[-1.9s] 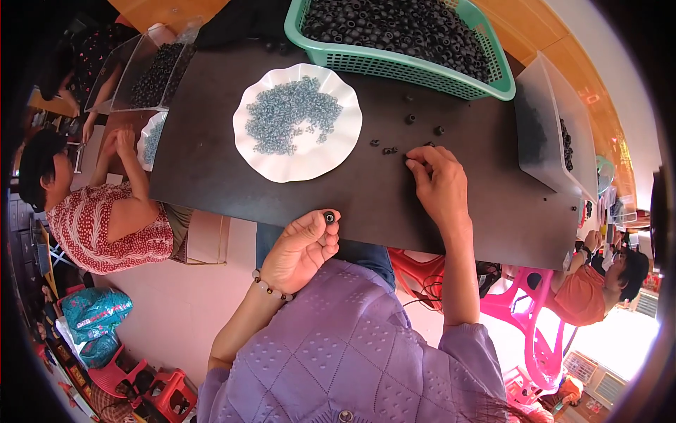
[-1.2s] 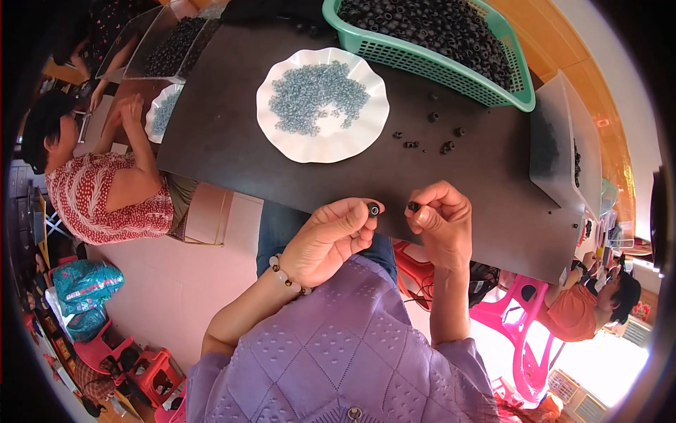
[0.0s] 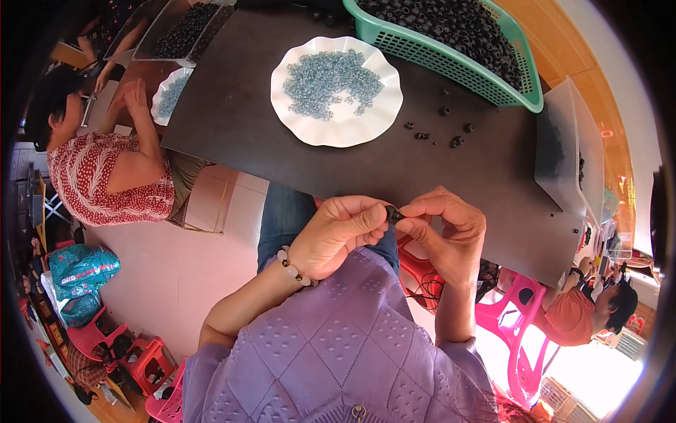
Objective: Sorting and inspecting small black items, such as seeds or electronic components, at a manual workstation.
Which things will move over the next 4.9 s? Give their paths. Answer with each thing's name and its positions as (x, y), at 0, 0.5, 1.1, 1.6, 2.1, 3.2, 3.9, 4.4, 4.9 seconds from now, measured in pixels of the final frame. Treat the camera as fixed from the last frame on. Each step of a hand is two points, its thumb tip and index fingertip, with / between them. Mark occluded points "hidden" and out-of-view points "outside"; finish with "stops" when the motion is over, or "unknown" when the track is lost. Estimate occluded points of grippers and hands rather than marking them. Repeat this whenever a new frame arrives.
black plastic cap with ring insert: (389, 213) (389, 215) (388, 225) (389, 228) (391, 232) (389, 261) (390, 252) (400, 225) (406, 211)
small black plastic plug: (398, 216) (399, 219) (397, 230) (395, 236) (397, 239) (395, 265) (394, 254) (405, 231) (412, 215)
left hand: (375, 208)/(390, 211) (373, 207)/(389, 214) (381, 219)/(387, 221) (375, 218)/(384, 232) (377, 228)/(389, 238) (381, 259)/(386, 252) (381, 255)/(381, 254) (392, 223)/(396, 231) (397, 210)/(399, 220)
right hand: (401, 225)/(406, 214) (405, 230)/(412, 219) (397, 242)/(398, 214) (389, 250)/(384, 215) (395, 254)/(385, 215) (391, 277)/(378, 248) (387, 261)/(375, 243) (403, 255)/(393, 201) (404, 229)/(417, 199)

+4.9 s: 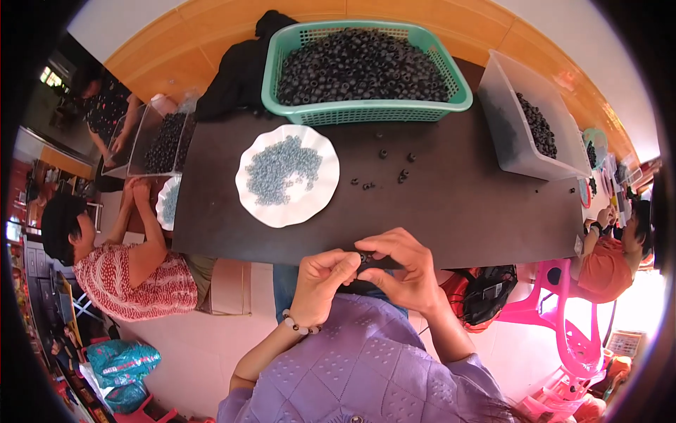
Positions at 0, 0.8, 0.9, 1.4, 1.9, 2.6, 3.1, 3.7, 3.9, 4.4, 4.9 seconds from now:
round black plastic cap: (405, 173) (405, 173) (405, 173) (405, 173) (401, 180) (371, 241) (367, 246) (363, 255) (354, 252) (325, 250) (316, 250)
left hand: (354, 259)/(362, 265) (338, 231)/(354, 236) (339, 232)/(354, 237) (337, 233)/(355, 239) (340, 234)/(357, 238) (358, 238)/(371, 237) (355, 244)/(370, 241) (352, 252)/(370, 249) (341, 251)/(358, 247) (317, 250)/(330, 249) (306, 249)/(322, 247)
right hand: (366, 273)/(365, 245) (539, 119)/(544, 112) (534, 120)/(538, 115) (420, 175)/(418, 163) (407, 187)/(407, 176) (379, 248)/(379, 232) (375, 255)/(368, 236) (373, 260)/(366, 246) (372, 246)/(368, 231) (348, 177)/(341, 171) (308, 178)/(304, 175)

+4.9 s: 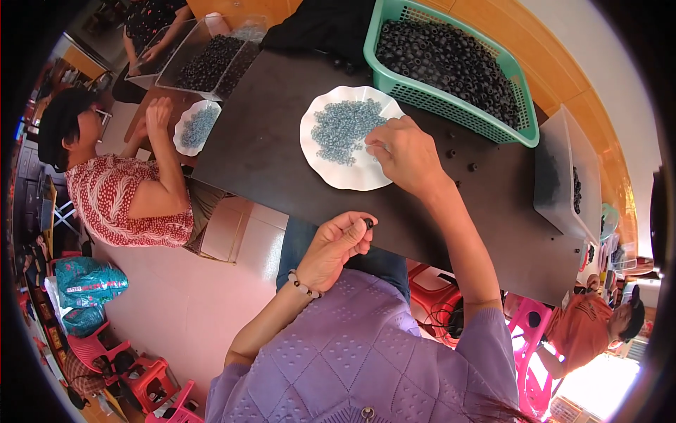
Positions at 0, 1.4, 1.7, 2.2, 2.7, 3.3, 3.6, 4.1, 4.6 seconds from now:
round black plastic cap: (368, 223) (358, 181) (372, 197) (380, 224) (390, 221) (397, 221) (408, 218) (409, 218) (406, 223)
tiny translucent blue ring: hidden (377, 174) (374, 197) hidden hidden hidden hidden hidden hidden
left hand: (361, 220)/(374, 223) (344, 182)/(364, 176) (356, 197)/(374, 193) (372, 221)/(384, 220) (382, 220)/(395, 221) (384, 224)/(396, 223) (397, 217)/(411, 218) (400, 216)/(414, 218) (394, 222)/(410, 222)
right hand: (378, 148)/(375, 144) (384, 175)/(381, 163) (384, 202)/(381, 191) (390, 231)/(389, 217) (482, 171)/(480, 167) (465, 141)/(462, 137) (465, 71)/(461, 66) (435, 62)/(428, 41) (444, 62)/(442, 59)

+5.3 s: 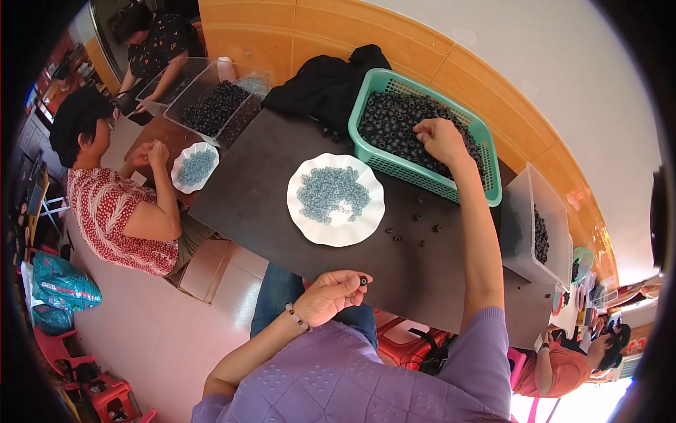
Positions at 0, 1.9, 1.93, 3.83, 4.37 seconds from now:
round black plastic cap: hidden (377, 278) (376, 277) (361, 281) (357, 277)
right hand: (423, 135)/(417, 130) (431, 133)/(435, 133) (427, 132)/(431, 133) (411, 141)/(409, 140) (442, 184)/(436, 174)

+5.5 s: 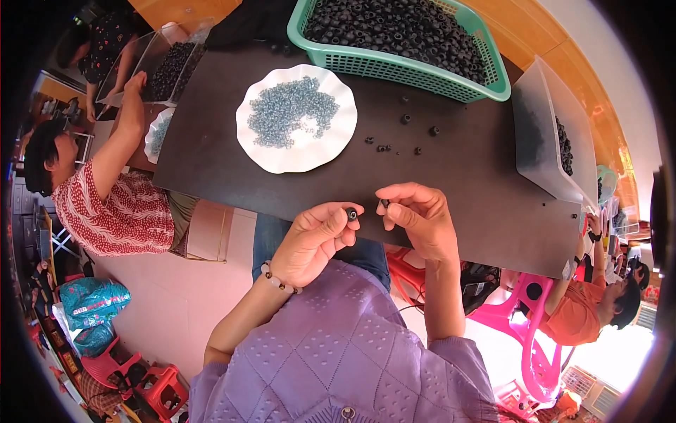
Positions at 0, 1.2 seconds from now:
small black plastic plug: (384, 203) (371, 223)
right hand: (389, 210)/(381, 191) (374, 228)/(376, 214)

